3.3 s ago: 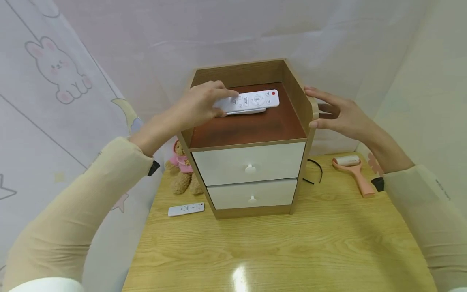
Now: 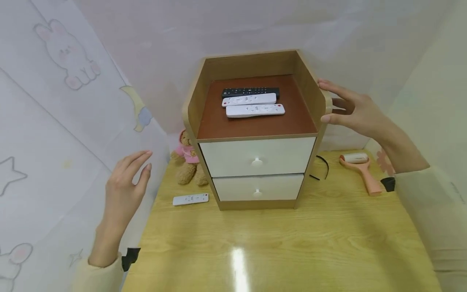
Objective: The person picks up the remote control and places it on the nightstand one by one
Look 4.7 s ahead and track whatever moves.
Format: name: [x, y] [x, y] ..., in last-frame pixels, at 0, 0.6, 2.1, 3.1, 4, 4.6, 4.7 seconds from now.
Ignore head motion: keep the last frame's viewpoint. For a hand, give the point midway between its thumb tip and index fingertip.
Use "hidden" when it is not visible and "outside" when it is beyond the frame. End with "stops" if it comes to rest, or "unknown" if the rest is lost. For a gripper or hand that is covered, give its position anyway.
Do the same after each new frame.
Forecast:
white remote control with red button: [190, 200] [190, 200] [191, 198] [193, 197] [182, 194] [172, 180] [170, 178]
left hand: [145, 160] [153, 180] [178, 200] [178, 203] [165, 201] [157, 189] [155, 188]

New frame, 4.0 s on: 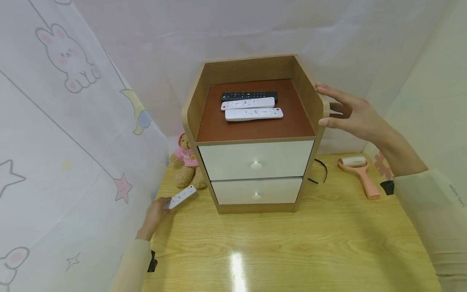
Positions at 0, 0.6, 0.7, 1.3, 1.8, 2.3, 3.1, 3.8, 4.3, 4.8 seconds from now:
white remote control with red button: [181, 197] [170, 183] [169, 180] [161, 171] [149, 155] [145, 141] [146, 116] [156, 93] [169, 82] [187, 77]
left hand: [164, 204] [155, 192] [154, 191] [146, 182] [137, 167] [132, 153] [131, 130] [138, 108] [148, 96] [165, 91]

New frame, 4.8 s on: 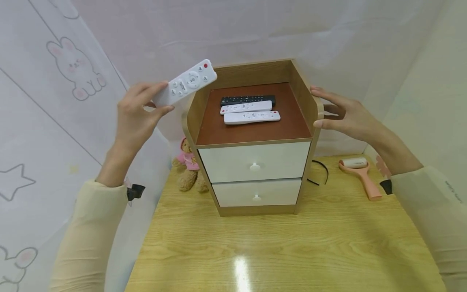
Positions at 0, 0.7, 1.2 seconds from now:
white remote control with red button: [185, 84] [219, 86] [234, 92]
left hand: [165, 96] [194, 95] [210, 99]

